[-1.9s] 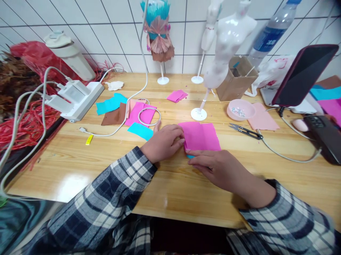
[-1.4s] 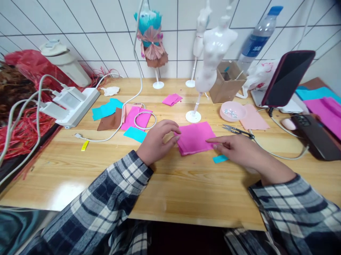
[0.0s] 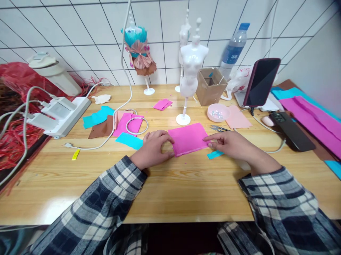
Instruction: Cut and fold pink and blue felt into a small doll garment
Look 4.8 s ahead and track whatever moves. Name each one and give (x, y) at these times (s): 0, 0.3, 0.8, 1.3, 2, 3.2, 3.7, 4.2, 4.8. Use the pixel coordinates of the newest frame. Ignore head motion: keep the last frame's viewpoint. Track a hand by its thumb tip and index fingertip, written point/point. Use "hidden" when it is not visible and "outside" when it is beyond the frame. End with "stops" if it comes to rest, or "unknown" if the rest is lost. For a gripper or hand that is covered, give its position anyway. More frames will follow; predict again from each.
pink felt sheet: (188, 139) (187, 138) (186, 136) (186, 136) (182, 137) (181, 137) (184, 137) stops
narrow blue felt strip: (215, 154) (215, 154) (200, 157) (193, 151) (185, 153) stops
left hand: (173, 154)/(174, 144) (178, 143)/(180, 141) (189, 160)/(187, 159) (176, 144)/(176, 144) (174, 153)/(174, 149) stops
right hand: (210, 145)/(204, 142) (199, 146)/(192, 145) (186, 156)/(182, 147) (188, 152)/(188, 153) (177, 156)/(182, 159) (177, 156)/(189, 162) (191, 152)/(203, 155) stops

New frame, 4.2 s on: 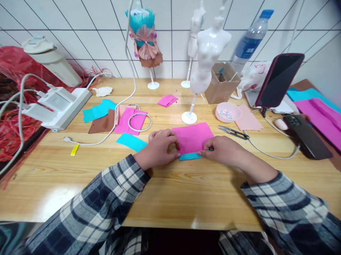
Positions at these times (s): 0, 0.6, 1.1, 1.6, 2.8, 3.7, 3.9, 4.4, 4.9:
pink felt sheet: (193, 137) (192, 138) (194, 135) (200, 136) hidden (206, 134) (207, 134) (208, 134) (200, 134)
narrow blue felt strip: (191, 156) (190, 155) (200, 154) (203, 154) (203, 154) (199, 151) (197, 151) (198, 151) (206, 151)
left hand: (179, 155)/(180, 149) (179, 155)/(179, 149) (203, 183)/(200, 152) (202, 186)/(201, 154) unknown
right hand: (199, 153)/(207, 156) (198, 151)/(210, 156) (198, 150)/(211, 157) (209, 156)/(212, 161) (208, 153)/(222, 156) (218, 150)/(227, 155) (219, 151)/(229, 156) (219, 151)/(231, 153) (216, 146)/(214, 136)

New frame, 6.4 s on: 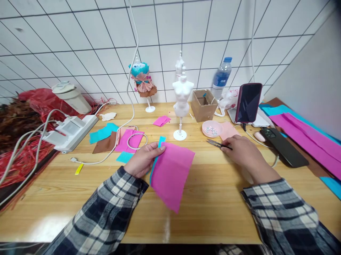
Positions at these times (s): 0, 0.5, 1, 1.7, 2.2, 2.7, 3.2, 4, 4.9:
pink felt sheet: (173, 172) (174, 175) (177, 181) (175, 187) (175, 187) (175, 188) (175, 190) (175, 194) (175, 195)
narrow blue felt strip: (155, 162) (159, 167) (160, 174) (156, 182) stops
black thread snips: (218, 145) (216, 147) (190, 151) (183, 157) (182, 158) (182, 158) (182, 158) (181, 161) (180, 161)
left hand: (168, 150)/(167, 149) (171, 154)/(172, 154) (178, 156)/(179, 159) (182, 158)/(181, 161) (182, 159)/(180, 163) (182, 159)/(180, 163) (182, 161)/(182, 165) (183, 163)/(178, 169) (183, 164)/(179, 172)
right hand: (222, 147)/(222, 146) (220, 150)/(219, 149) (192, 155)/(192, 157) (184, 158)/(186, 162) (184, 159)/(185, 162) (184, 159)/(185, 162) (184, 160)/(186, 162) (184, 162)/(185, 165) (184, 162)/(185, 165)

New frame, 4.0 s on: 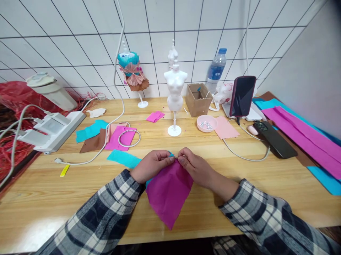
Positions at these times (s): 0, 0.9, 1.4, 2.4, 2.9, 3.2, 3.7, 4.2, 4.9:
pink felt sheet: (169, 191) (169, 192) (169, 192) (168, 173) (150, 150) (162, 151) (181, 158) (186, 158) (161, 139)
narrow blue felt strip: (148, 183) (149, 182) (148, 182) (151, 165) (131, 151) (142, 158) (163, 163) (166, 160) (145, 146)
black thread snips: (176, 157) (174, 157) (176, 158) (190, 146) (178, 166) (200, 145) (202, 142) (204, 138) (182, 164)
left hand: (177, 160)/(172, 165) (177, 161)/(173, 168) (177, 161)/(175, 167) (162, 152)/(165, 153) (139, 135)/(140, 130) (150, 140)/(154, 135) (164, 144)/(175, 144) (180, 162)/(182, 163) (168, 149)/(161, 138)
right hand: (178, 158)/(180, 161) (178, 159)/(180, 161) (179, 158)/(180, 162) (186, 151)/(185, 145) (183, 168)/(172, 158) (197, 147)/(194, 148) (189, 141)/(189, 143) (196, 134)/(193, 136) (181, 153)/(177, 163)

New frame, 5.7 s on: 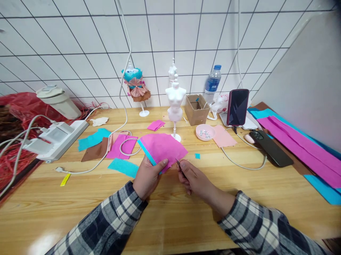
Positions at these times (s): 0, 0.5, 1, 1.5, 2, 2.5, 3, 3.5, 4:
pink felt sheet: (163, 149) (164, 149) (164, 149) (167, 150) (167, 150) (169, 150) stops
black thread snips: (181, 169) (180, 169) (180, 169) (180, 165) (179, 164) stops
left hand: (170, 159)/(162, 150) (170, 160)/(163, 147) (171, 159)/(164, 148) (172, 161)/(166, 151) (173, 161)/(166, 152) (174, 163)/(167, 154) (174, 163)/(168, 156) (175, 165)/(168, 154) (172, 164)/(169, 154)

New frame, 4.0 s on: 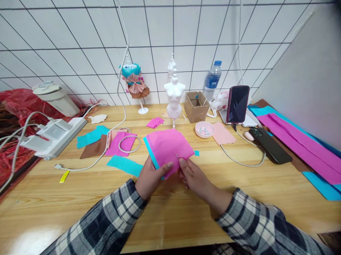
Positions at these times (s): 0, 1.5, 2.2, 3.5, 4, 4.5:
right hand: (179, 159)/(179, 169) (179, 161)/(178, 172) (179, 160)/(177, 172) (178, 161)/(170, 167) stops

